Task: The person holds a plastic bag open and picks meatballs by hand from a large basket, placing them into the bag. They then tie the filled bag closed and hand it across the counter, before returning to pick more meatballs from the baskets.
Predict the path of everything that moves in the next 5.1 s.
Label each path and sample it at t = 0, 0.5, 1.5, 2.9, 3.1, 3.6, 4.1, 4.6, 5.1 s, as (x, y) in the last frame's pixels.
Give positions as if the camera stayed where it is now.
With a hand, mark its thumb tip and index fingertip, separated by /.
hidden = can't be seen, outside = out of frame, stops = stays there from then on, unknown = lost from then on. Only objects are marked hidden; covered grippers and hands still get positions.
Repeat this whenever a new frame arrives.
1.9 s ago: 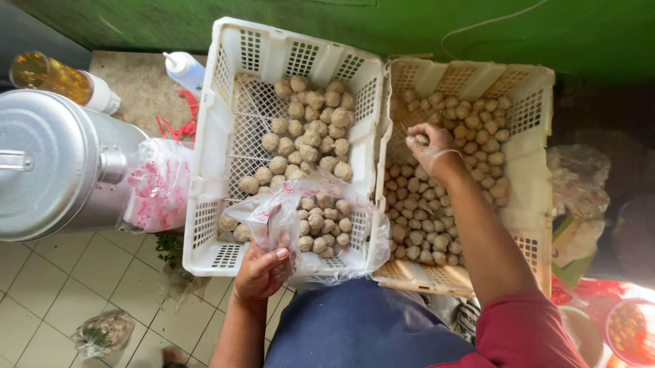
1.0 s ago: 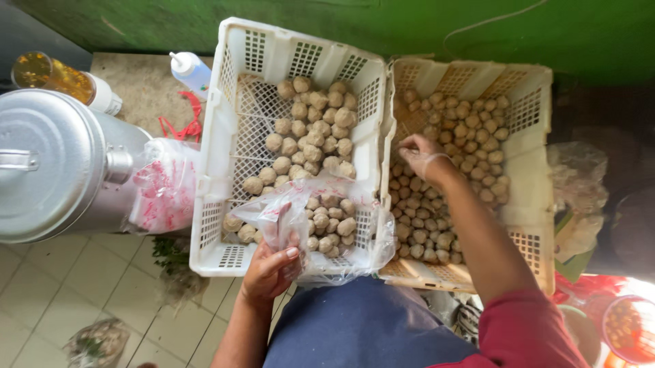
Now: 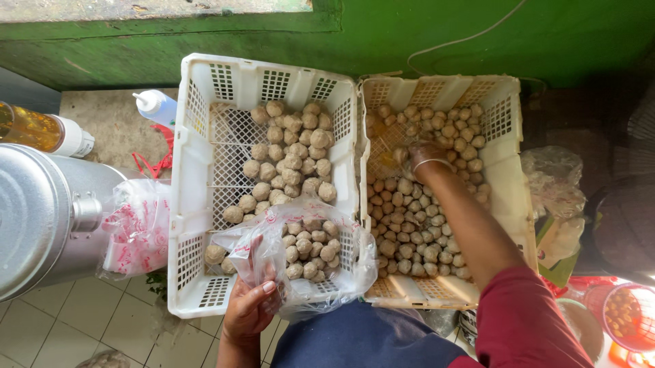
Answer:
right hand: (410, 159)/(412, 154) (340, 245)/(322, 224) (427, 199)/(418, 200) (374, 196)/(372, 193) (348, 206)/(339, 194) (371, 189)/(372, 181) (390, 153)/(390, 143) (387, 178)/(386, 173) (361, 169)/(358, 159)

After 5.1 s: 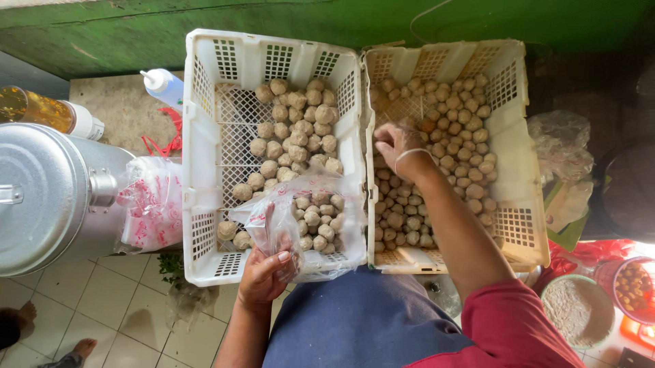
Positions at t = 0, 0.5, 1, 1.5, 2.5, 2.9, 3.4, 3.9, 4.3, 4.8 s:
right hand: (372, 146)/(368, 136) (369, 170)/(366, 164) (380, 150)/(377, 138) (350, 200)/(343, 175) (326, 207)/(311, 182) (399, 187)/(380, 174) (393, 158)/(397, 158) (394, 170)/(389, 160) (382, 170)/(385, 157) (390, 175)/(388, 166)

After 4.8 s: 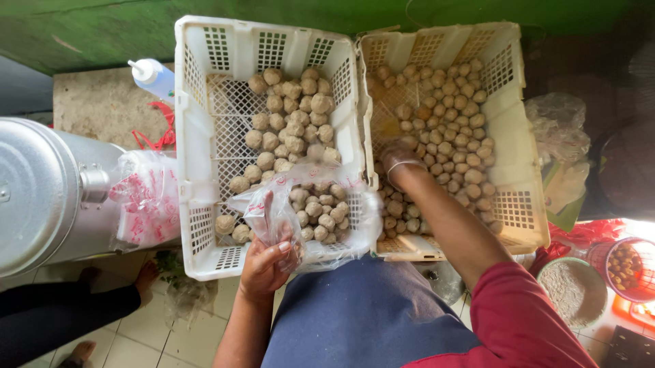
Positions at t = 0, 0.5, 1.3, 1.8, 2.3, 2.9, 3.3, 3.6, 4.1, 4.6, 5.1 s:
clear plastic bag of meatballs: (304, 215) (301, 215) (306, 214) (293, 220) (284, 249) (307, 214) (305, 213) (302, 214) stops
left hand: (286, 250)/(269, 196) (286, 249)/(269, 195) (280, 247)/(267, 192) (268, 250)/(248, 198) (273, 244)/(249, 194) (288, 244)/(271, 191) (293, 243)/(276, 191) (287, 247)/(271, 192) (289, 249)/(271, 195) (280, 250)/(262, 198) (284, 248)/(266, 197)
right hand: (386, 163)/(384, 154) (347, 198)/(332, 177) (367, 158)/(368, 157) (237, 98)/(229, 77) (216, 111)/(208, 97) (458, 160)/(451, 149) (381, 181)/(376, 173) (353, 171)/(345, 168) (436, 151)/(429, 141) (387, 145)/(381, 137) (357, 186)/(357, 177)

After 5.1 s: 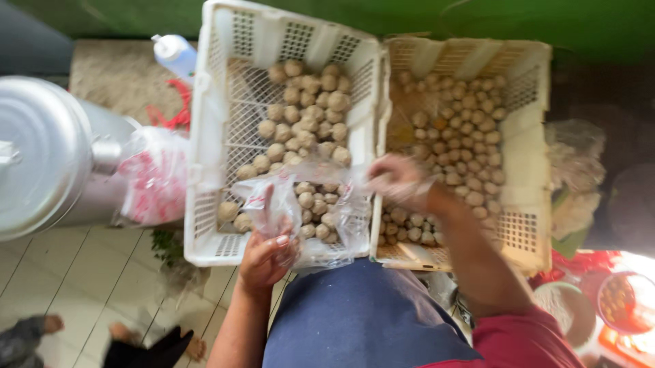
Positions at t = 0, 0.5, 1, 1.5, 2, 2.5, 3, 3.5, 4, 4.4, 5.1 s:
right hand: (364, 188)/(364, 180) (449, 183)/(447, 173) (329, 218)/(317, 195) (442, 162)/(447, 158) (380, 164)/(374, 151) (426, 160)/(431, 152) (414, 167)/(412, 161) (395, 185)/(392, 175) (441, 156)/(442, 152) (436, 155)/(438, 150) (429, 142)/(428, 138)

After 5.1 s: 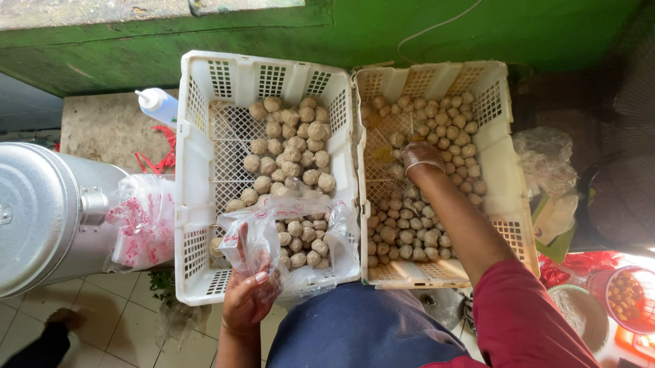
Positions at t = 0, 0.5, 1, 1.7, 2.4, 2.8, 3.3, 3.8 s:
left hand: (263, 278)/(245, 225) (264, 278)/(247, 225) (261, 282)/(243, 231) (268, 278)/(251, 226) (276, 270)/(267, 232) (268, 270)/(251, 224) (264, 285)/(251, 236) (262, 286)/(248, 240)
right hand: (409, 160)/(408, 155) (350, 218)/(337, 203) (389, 118)/(386, 102) (419, 150)/(419, 139) (375, 188)/(370, 186) (291, 254)/(278, 231) (432, 144)/(433, 141) (406, 138)/(406, 131)

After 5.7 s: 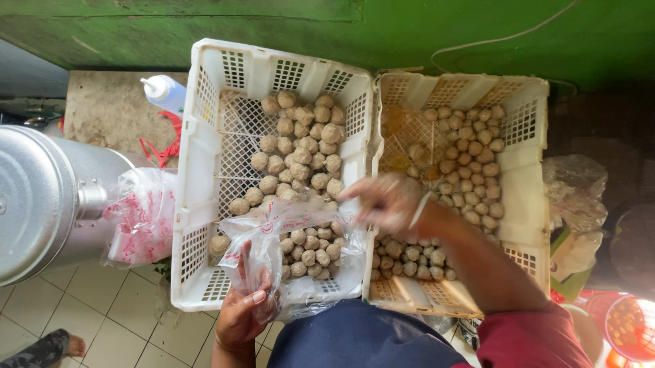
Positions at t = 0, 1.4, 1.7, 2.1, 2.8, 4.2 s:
left hand: (261, 298)/(248, 244) (261, 295)/(249, 241) (258, 299)/(241, 245) (254, 301)/(237, 248) (257, 295)/(242, 241) (268, 283)/(258, 228)
right hand: (363, 212)/(351, 195) (354, 162)/(350, 154) (382, 121)/(377, 115) (359, 177)/(351, 169) (431, 144)/(430, 137) (432, 236)/(426, 227)

